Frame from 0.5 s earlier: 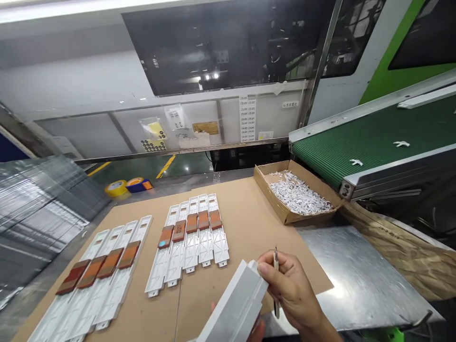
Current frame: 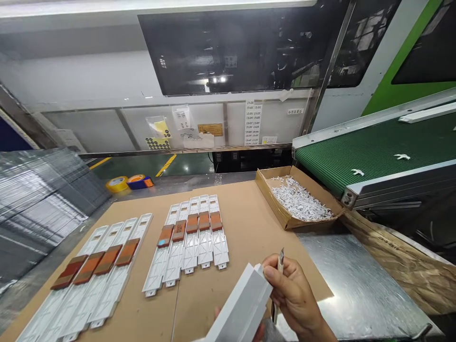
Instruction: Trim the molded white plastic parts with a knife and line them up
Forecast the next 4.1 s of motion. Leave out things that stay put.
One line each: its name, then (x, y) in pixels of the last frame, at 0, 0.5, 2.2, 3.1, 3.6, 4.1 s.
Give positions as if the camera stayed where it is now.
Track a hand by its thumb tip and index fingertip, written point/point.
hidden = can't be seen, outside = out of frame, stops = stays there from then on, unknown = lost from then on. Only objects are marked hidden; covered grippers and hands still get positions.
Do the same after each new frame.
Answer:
long white ribbed plastic part with a square hole: (235, 312) (146, 319) hidden (217, 267) (236, 260) (250, 255)
craft knife: (279, 276) (265, 290) (244, 298) (289, 273) (283, 254) (262, 233)
right hand: (266, 265)/(264, 275) (263, 271)/(250, 265) (251, 307)/(246, 294) (284, 275)/(280, 265) (285, 257)/(278, 249) (265, 233)/(263, 233)

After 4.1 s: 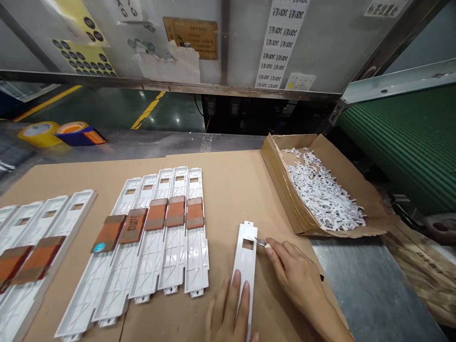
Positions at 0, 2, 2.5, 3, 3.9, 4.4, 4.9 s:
long white ribbed plastic part with a square hole: (244, 280) hidden hidden (244, 263) stops
craft knife: (266, 246) (275, 237) (262, 217) (252, 208) (260, 258) stops
right hand: (272, 250)/(267, 243) (263, 243)/(267, 244) (256, 231)/(260, 234) (253, 221)/(256, 225) (264, 261)/(262, 259) (264, 259)/(263, 257) (263, 257)/(261, 256)

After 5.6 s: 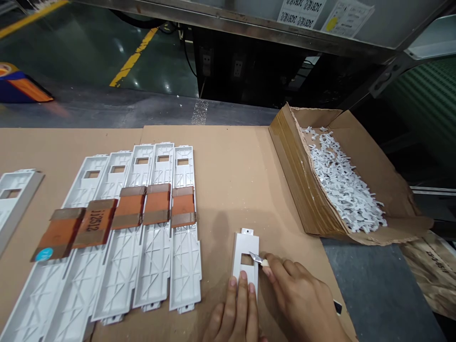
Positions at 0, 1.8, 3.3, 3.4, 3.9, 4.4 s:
long white ribbed plastic part with a square hole: (245, 269) (237, 292) (243, 283) stops
craft knife: (264, 263) hidden (255, 290) (255, 290) (254, 286) (271, 250)
left hand: (265, 331)/(252, 285) outside/(249, 315) outside/(246, 313) outside/(246, 314) outside/(246, 313) (241, 334)/(246, 312)

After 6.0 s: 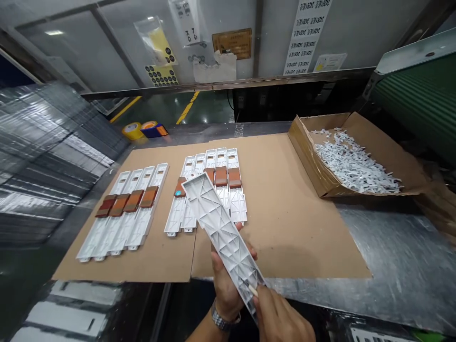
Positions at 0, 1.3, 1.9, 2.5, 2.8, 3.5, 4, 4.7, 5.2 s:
long white ribbed plastic part with a square hole: (224, 239) (203, 256) (199, 255) (197, 254) (194, 254) (190, 251) (183, 249) (167, 260) (126, 293)
craft knife: (254, 292) (238, 329) (239, 324) (233, 321) (231, 315) (222, 309) (209, 297) (284, 231) (258, 240)
left hand: (212, 250)/(235, 225) (194, 277)/(216, 238) (191, 275)/(215, 237) (189, 275)/(210, 238) (188, 274)/(206, 237) (182, 272)/(204, 236) (174, 267)/(199, 233) (143, 273)/(188, 240) (124, 262)/(167, 239)
right hand: (259, 297)/(256, 297) (256, 317)/(250, 308) (254, 316)/(249, 303) (252, 314)/(246, 302) (249, 310)/(244, 297) (244, 305)/(239, 295) (235, 296)/(232, 288) (292, 233)/(293, 229) (214, 251)/(191, 241)

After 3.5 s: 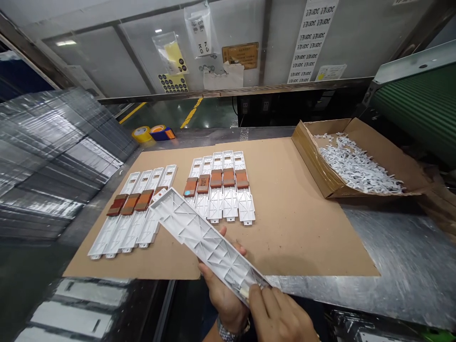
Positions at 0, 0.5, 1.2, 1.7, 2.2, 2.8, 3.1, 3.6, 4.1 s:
long white ribbed plastic part with a square hole: (207, 244) (199, 242) (187, 251) (148, 283) (161, 215) (174, 208) (175, 206) (170, 214) (174, 217)
craft knife: (245, 292) (232, 282) (293, 229) (273, 233) hidden hidden hidden hidden hidden
brown block with a blue sticker: (190, 187) (190, 187) (190, 187) (190, 187) (189, 185) (180, 201) (175, 211) (175, 221) (177, 234)
left hand: (201, 263)/(218, 231) (193, 258)/(213, 229) (167, 262)/(205, 234) (145, 254)/(183, 233) (157, 209)/(171, 207) (166, 197)/(184, 199) (162, 203)/(177, 199) (167, 220)/(175, 204) (170, 230)/(181, 214)
right hand: (259, 296)/(254, 287) (251, 287)/(246, 281) (301, 232)/(301, 229) (229, 245)/(207, 235) (185, 189)/(184, 177) unknown

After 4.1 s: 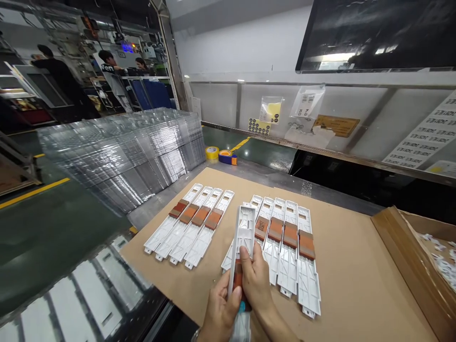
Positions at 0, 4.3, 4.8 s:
long white ribbed plastic part with a square hole: (242, 266) hidden (229, 227)
brown block with a blue sticker: (239, 288) hidden (227, 219)

